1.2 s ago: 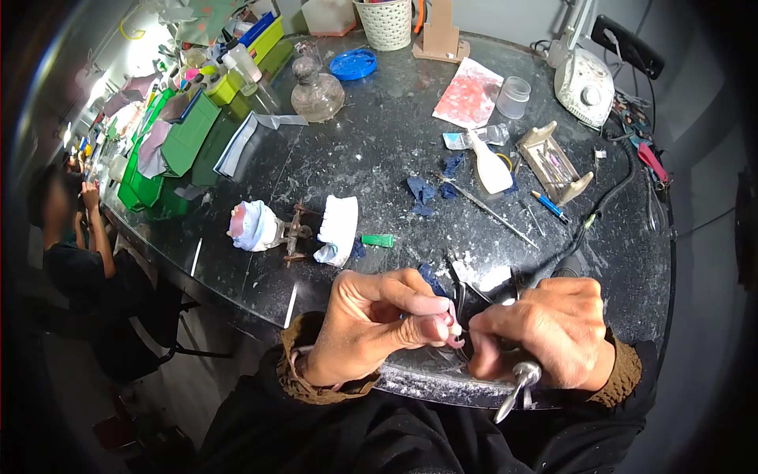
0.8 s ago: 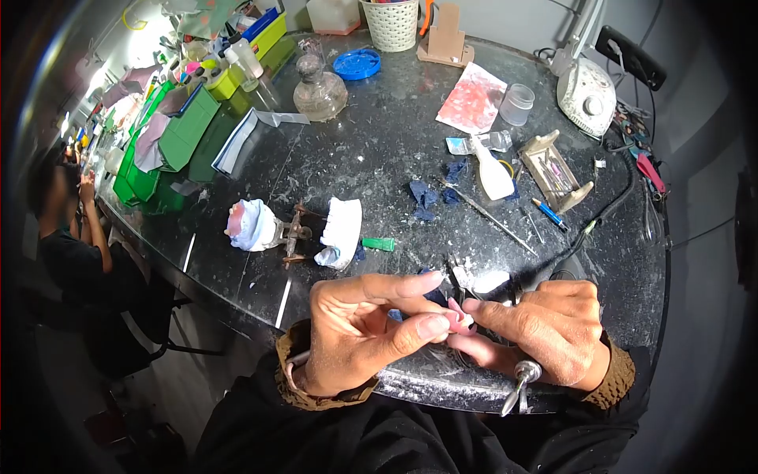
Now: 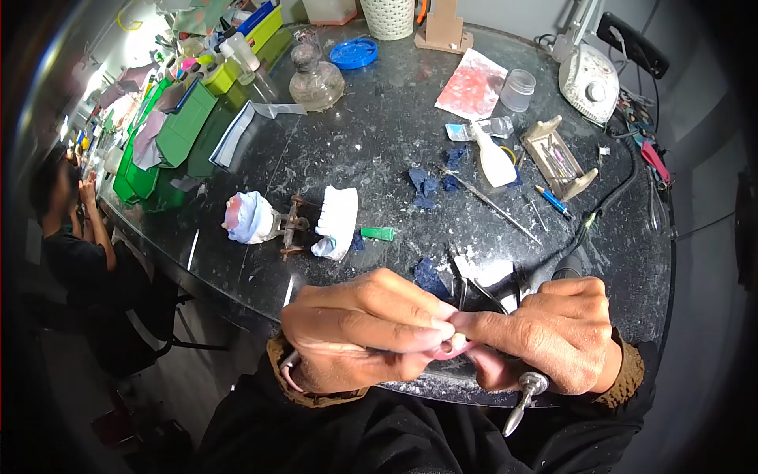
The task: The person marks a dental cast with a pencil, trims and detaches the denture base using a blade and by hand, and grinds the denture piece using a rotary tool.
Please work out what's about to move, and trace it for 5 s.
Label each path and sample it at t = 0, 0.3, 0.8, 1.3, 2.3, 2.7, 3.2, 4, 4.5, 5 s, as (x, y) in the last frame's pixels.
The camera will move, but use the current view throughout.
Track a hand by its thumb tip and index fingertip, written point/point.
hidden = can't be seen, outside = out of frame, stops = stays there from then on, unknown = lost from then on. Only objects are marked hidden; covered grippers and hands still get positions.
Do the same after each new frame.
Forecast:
rotary tool handpiece with metal bur: (535, 380) (505, 346) (496, 349) (497, 351) (526, 327) (529, 328) (528, 325) (527, 322) (533, 322) (534, 325)
left hand: (440, 358)/(432, 337) (456, 350)/(417, 355) (451, 368)/(426, 361) (448, 372)/(426, 367) (439, 348)/(459, 327) (442, 350)/(460, 332) (439, 348)/(457, 330) (439, 337)/(457, 321) (441, 336)/(456, 326) (442, 333)/(458, 320)
right hand: (469, 352)/(475, 308) (440, 367)/(508, 335) (437, 378)/(505, 344) (435, 382)/(503, 346) (466, 349)/(523, 322) (495, 338)/(526, 327) (498, 329)/(522, 323) (484, 329)/(519, 321) (498, 322)/(522, 320) (503, 328)/(524, 325)

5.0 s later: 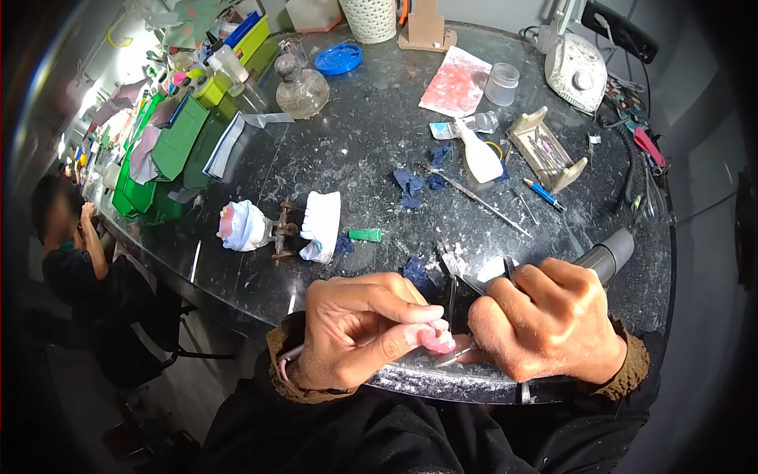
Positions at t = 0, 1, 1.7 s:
pink denture piece: (437, 339) (421, 327) (440, 331)
rotary tool handpiece with metal bur: (521, 320) (524, 371) (486, 340)
left hand: (423, 331)/(437, 317) (416, 321)/(409, 319) (441, 364)/(397, 350)
right hand: (489, 324)/(510, 320) (472, 352)/(449, 322) (433, 349)/(500, 328)

